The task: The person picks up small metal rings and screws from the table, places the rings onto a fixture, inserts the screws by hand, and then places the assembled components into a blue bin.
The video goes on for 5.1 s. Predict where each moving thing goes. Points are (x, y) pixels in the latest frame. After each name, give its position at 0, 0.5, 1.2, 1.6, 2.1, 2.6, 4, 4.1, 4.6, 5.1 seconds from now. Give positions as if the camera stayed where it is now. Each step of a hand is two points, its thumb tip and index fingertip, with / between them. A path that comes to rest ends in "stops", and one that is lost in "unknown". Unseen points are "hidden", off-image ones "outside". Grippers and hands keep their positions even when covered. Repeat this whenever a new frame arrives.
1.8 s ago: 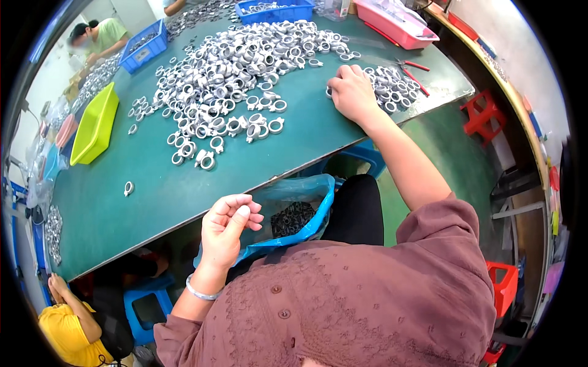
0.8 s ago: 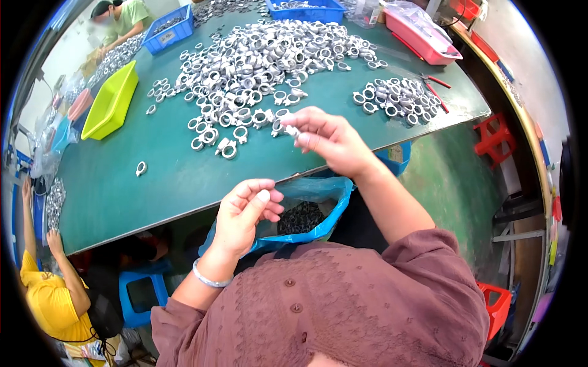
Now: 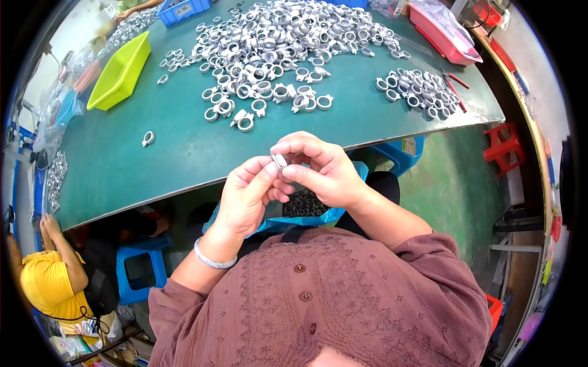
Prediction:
silver metal ring clamp: (279, 161) (275, 174) (277, 164) (279, 164) (281, 167) (285, 167) (291, 167) (291, 167) (296, 164) (323, 146)
left hand: (270, 162)/(282, 163) (273, 166)/(279, 166) (267, 166)/(272, 166) (264, 164)/(272, 167) (255, 159)/(276, 167) (264, 165)/(279, 171) (291, 180)/(273, 150) (291, 181)/(268, 143) (294, 181)/(279, 145) (292, 177)/(280, 143)
right hand: (288, 170)/(276, 153) (289, 180)/(276, 166) (291, 170)/(280, 153) (295, 161)/(284, 151) (295, 160)/(285, 155) (295, 157)/(284, 155) (303, 158)/(297, 150) (304, 158)/(297, 148) (308, 153)/(298, 145) (326, 137)/(317, 131)

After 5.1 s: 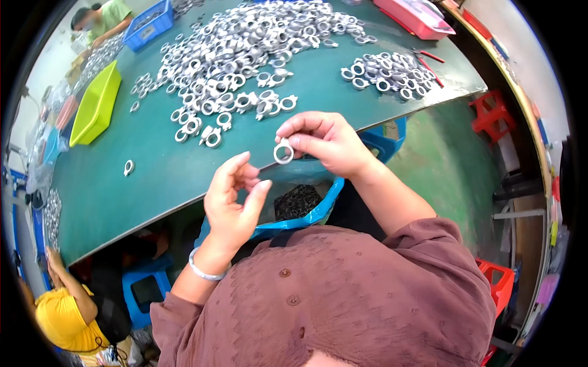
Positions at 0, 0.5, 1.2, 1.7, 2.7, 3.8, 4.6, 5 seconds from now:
silver metal ring clamp: (284, 152) (345, 71) (362, 80) stops
silver metal ring clamp: (282, 72) (282, 72) (282, 70) (254, 110) (237, 164) (247, 166) (247, 171) (249, 180)
left hand: (265, 185)/(247, 154) (249, 183)/(243, 169) (244, 179)/(244, 168) (235, 161)/(241, 147) (225, 163)/(243, 164) (237, 170)/(248, 165) (240, 175)/(241, 155) (240, 177)/(247, 162)
right hand: (292, 140)/(282, 135) (339, 73)/(341, 70) (295, 81)/(288, 69) (273, 124)/(262, 111) (255, 169)/(242, 151) (266, 160)/(254, 153) (268, 163)/(255, 154) (268, 167)/(255, 156)

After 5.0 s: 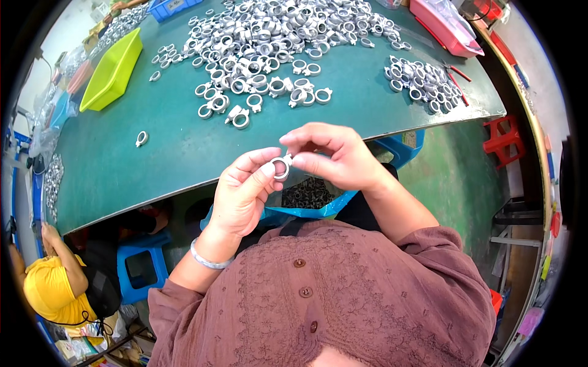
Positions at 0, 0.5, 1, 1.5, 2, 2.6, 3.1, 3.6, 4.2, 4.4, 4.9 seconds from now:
silver metal ring clamp: (280, 168) (262, 185) hidden hidden hidden (258, 180) (261, 186) (264, 193) stops
silver metal ring clamp: (296, 97) (295, 99) (276, 146) (278, 148) (276, 151) (278, 158) (280, 158) (283, 162) (280, 157) (281, 157) (285, 160)
left hand: (267, 164)/(275, 148) (261, 162)/(274, 160) (280, 156)/(276, 130) (278, 156)/(281, 141) (270, 154)/(284, 145) (281, 166)/(280, 149) (278, 171)/(274, 146) (266, 159)/(280, 164) (263, 157)/(278, 159) (263, 156)/(279, 160) (268, 160)/(281, 158)
right hand: (298, 157)/(286, 144) (307, 108)/(301, 102) (288, 154)/(283, 150) (290, 160)/(285, 155) (290, 161)/(285, 158) (289, 162)/(282, 148) (296, 151)/(285, 144) (293, 150)/(282, 143) (290, 138)/(274, 136) (290, 138)/(276, 137) (294, 146)/(281, 144)

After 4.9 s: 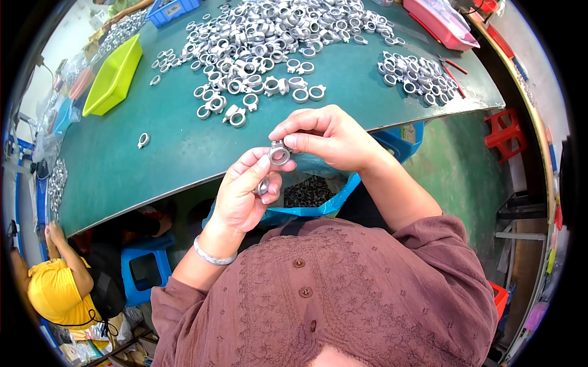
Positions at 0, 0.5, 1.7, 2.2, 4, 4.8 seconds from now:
silver metal ring clamp: (279, 155) (276, 151) (280, 156) (267, 146) (295, 138) (369, 74)
left hand: (263, 155)/(276, 153) (272, 166)/(264, 147) (262, 151)/(287, 153) (250, 144)/(279, 141) (276, 156)/(295, 148) (273, 167)/(293, 164)
right hand: (288, 141)/(275, 140) (293, 148)/(284, 142) (278, 139)/(274, 142) (295, 122)/(287, 122) (301, 140)/(296, 133) (317, 102)/(321, 86)

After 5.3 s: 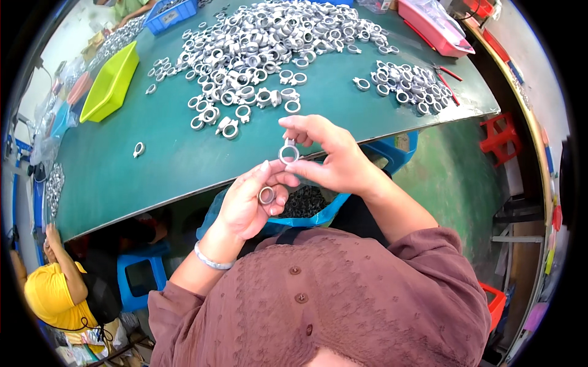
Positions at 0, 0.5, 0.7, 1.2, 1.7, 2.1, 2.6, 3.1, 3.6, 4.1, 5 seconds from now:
silver metal ring clamp: (266, 195) (260, 199) (260, 200) (259, 202) (260, 202) (259, 202) (260, 203) (255, 200) (251, 197) (246, 194) (255, 200)
silver metal ring clamp: (289, 153) (267, 171) (268, 173) (270, 176) (271, 176) (270, 177) (272, 177) (273, 180) (271, 180) (272, 176) (266, 193)
silver metal ring clamp: (292, 106) (292, 106) (292, 106) (292, 106) (292, 106) (292, 106) (292, 106) (292, 106) (292, 106) (292, 106) (276, 144)
left hand: (263, 159)/(290, 161) (252, 166)/(281, 169) (253, 166)/(282, 165) (257, 174)/(278, 169) (261, 178)/(277, 169) (258, 175)/(275, 174) (262, 179)/(275, 167) (267, 184)/(276, 165) (269, 187)/(270, 163) (266, 187)/(267, 163) (260, 174)/(273, 161)
right hand: (294, 165)/(284, 121) (287, 176)/(271, 139) (286, 172)/(275, 147) (283, 177)/(276, 161) unknown

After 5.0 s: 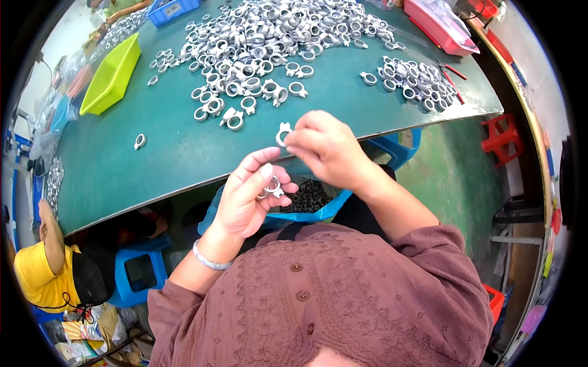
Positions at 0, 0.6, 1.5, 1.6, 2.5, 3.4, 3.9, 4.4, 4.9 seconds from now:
silver metal ring clamp: (273, 185) (268, 192) (257, 181) (257, 181) hidden hidden hidden hidden hidden
silver metal ring clamp: (284, 136) (277, 161) (275, 166) (276, 168) (285, 187) hidden hidden hidden hidden
silver metal ring clamp: (297, 89) (297, 89) (297, 89) (297, 89) (297, 89) (278, 158) (269, 163) (271, 164) (275, 164)
left hand: (267, 166)/(280, 153) (270, 169)/(278, 152) (279, 181)/(275, 149) (282, 185)/(276, 150) (286, 186)/(290, 174) (284, 169)/(280, 140) (278, 173)/(273, 142) (276, 173)/(275, 149) (280, 173)/(277, 151)
right hand: (295, 149)/(292, 141) (294, 162)/(287, 149) (293, 169)/(291, 159) (294, 169)/(290, 158) (305, 129)/(301, 121) (286, 156)/(280, 161) (287, 164)/(273, 164) (287, 165)/(276, 165) (288, 164)/(278, 165)

